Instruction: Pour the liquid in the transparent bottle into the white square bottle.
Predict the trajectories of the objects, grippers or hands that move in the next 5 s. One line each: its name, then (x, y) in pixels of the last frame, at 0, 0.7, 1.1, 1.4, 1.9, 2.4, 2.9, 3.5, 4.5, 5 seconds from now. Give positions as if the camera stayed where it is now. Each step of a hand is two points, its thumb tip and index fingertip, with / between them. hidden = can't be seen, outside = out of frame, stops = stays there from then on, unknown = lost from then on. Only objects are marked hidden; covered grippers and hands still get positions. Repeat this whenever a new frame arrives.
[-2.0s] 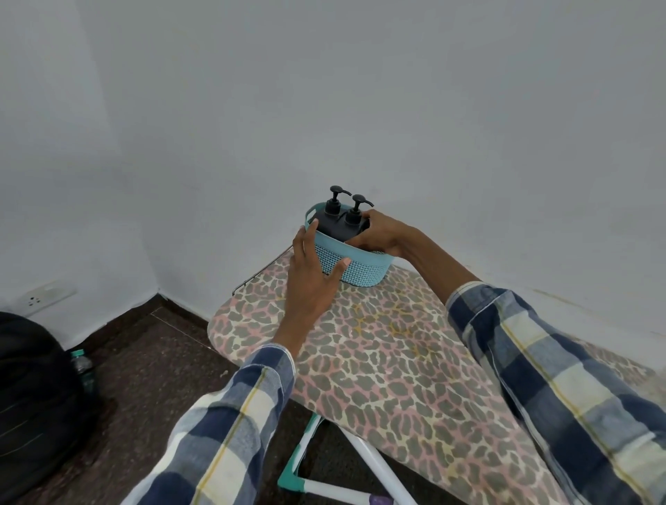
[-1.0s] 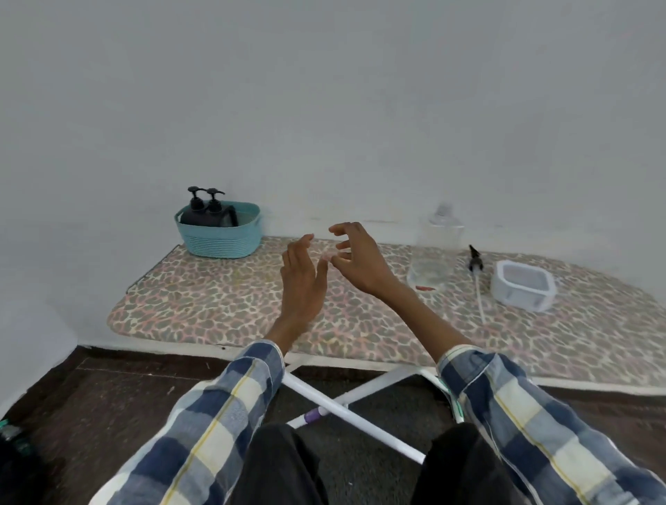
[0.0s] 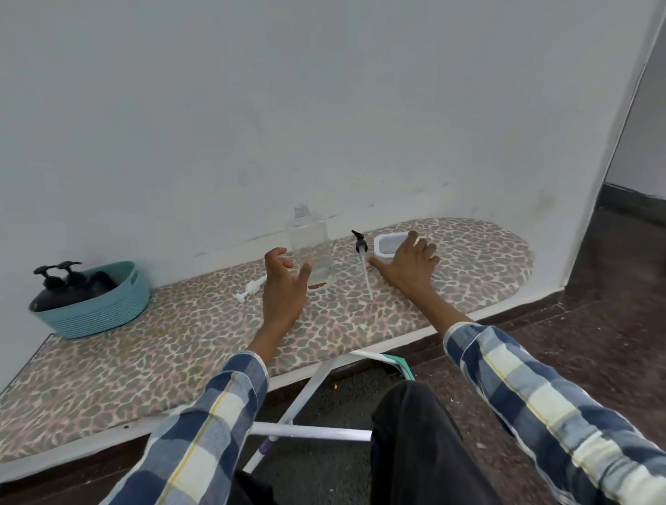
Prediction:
white square bottle: (391, 247) (364, 245) (301, 272) (253, 287) (243, 289) stops
large transparent bottle: (310, 248) (310, 248) (310, 248) (310, 248) (310, 248) (280, 263) (287, 263) (286, 260) (288, 257) (287, 253)
left hand: (307, 261)/(284, 251) (322, 255)/(327, 269) (290, 282)/(286, 277) (239, 299)/(227, 286) (214, 291)/(208, 278) (207, 298)/(199, 278) stops
right hand: (368, 256)/(415, 238) (338, 271)/(383, 238) (285, 308)/(320, 255) (294, 269)/(328, 241) (300, 281)/(316, 246) (291, 288)/(290, 247) (304, 285)/(296, 246) (303, 280)/(293, 241) (308, 273)/(293, 235) (310, 267)/(290, 230)

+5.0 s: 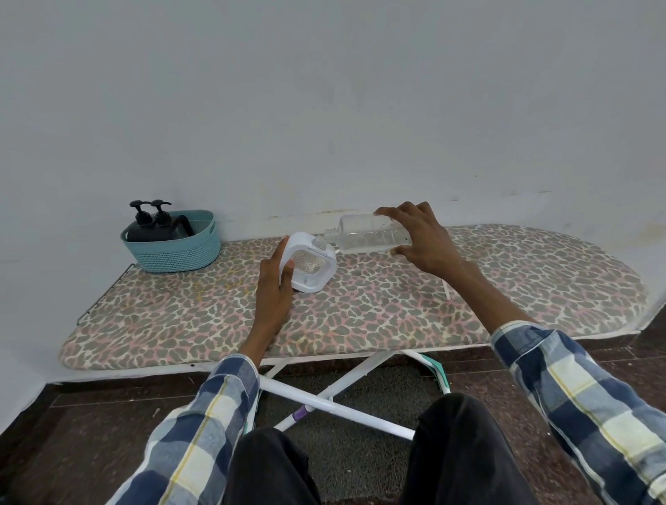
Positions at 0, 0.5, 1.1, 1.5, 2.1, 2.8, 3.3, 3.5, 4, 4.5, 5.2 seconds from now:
right hand: (391, 253)/(380, 210) (392, 248)/(378, 207) (392, 245)/(378, 204) (393, 244)/(378, 203) (395, 242)/(377, 201) stops

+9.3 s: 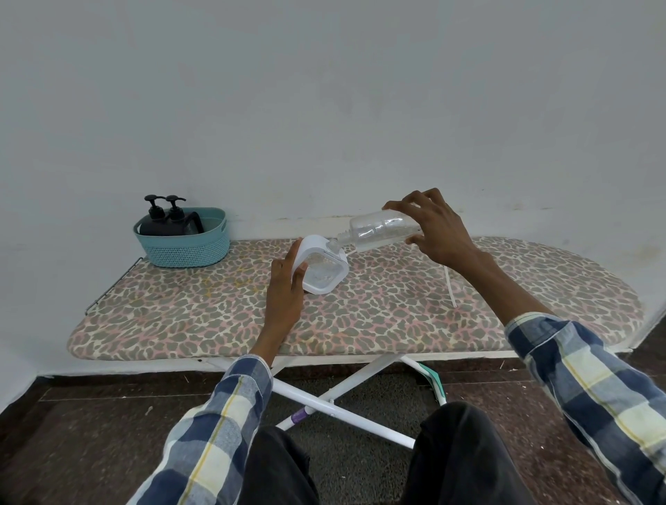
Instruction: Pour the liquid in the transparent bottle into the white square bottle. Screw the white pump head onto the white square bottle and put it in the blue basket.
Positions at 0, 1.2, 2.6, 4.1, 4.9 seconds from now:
white square bottle: (322, 264) (319, 264) (303, 266) stops
large transparent bottle: (381, 230) (380, 232) (410, 240) stops
white pump head: hidden hidden (336, 261) (339, 204) (304, 218)
left hand: (300, 263)/(295, 241) (299, 262)/(295, 241) (284, 267)/(281, 258) (288, 264)/(280, 256) (290, 262)/(282, 254)
right hand: (407, 243)/(389, 203) (404, 248)/(390, 208) (392, 263)/(411, 256) (340, 204)/(344, 201) (312, 222)/(306, 215)

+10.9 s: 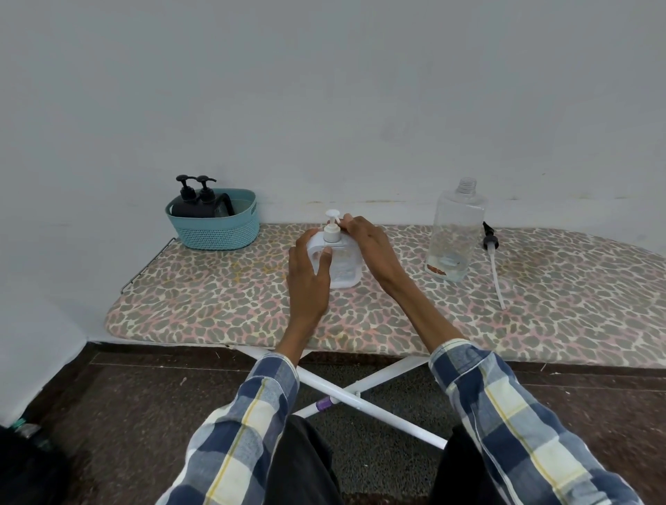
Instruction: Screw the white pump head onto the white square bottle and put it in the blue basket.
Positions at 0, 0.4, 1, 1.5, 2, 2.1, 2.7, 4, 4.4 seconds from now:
white square bottle: (335, 260) (335, 260) (334, 261) (330, 266) (310, 262) (294, 252) (238, 185) (228, 208) (228, 208)
white pump head: (332, 228) (331, 228) (332, 229) (329, 236) (307, 227) (291, 217) (242, 155) (227, 190) (227, 190)
left hand: (325, 248)/(314, 231) (326, 248)/(314, 231) (301, 251)/(312, 257) (294, 262)/(303, 277) (278, 260)/(287, 273) (260, 253)/(269, 264) (221, 239)/(206, 211) (218, 250)/(208, 214) (269, 247)/(257, 215)
right hand: (348, 217)/(336, 233) (338, 225)/(328, 226) (329, 261)/(352, 230) (316, 280)/(360, 229) (293, 267)/(323, 232) (277, 261)/(305, 222) (228, 197)/(248, 158) (236, 221)/(238, 196) (283, 237)/(284, 202)

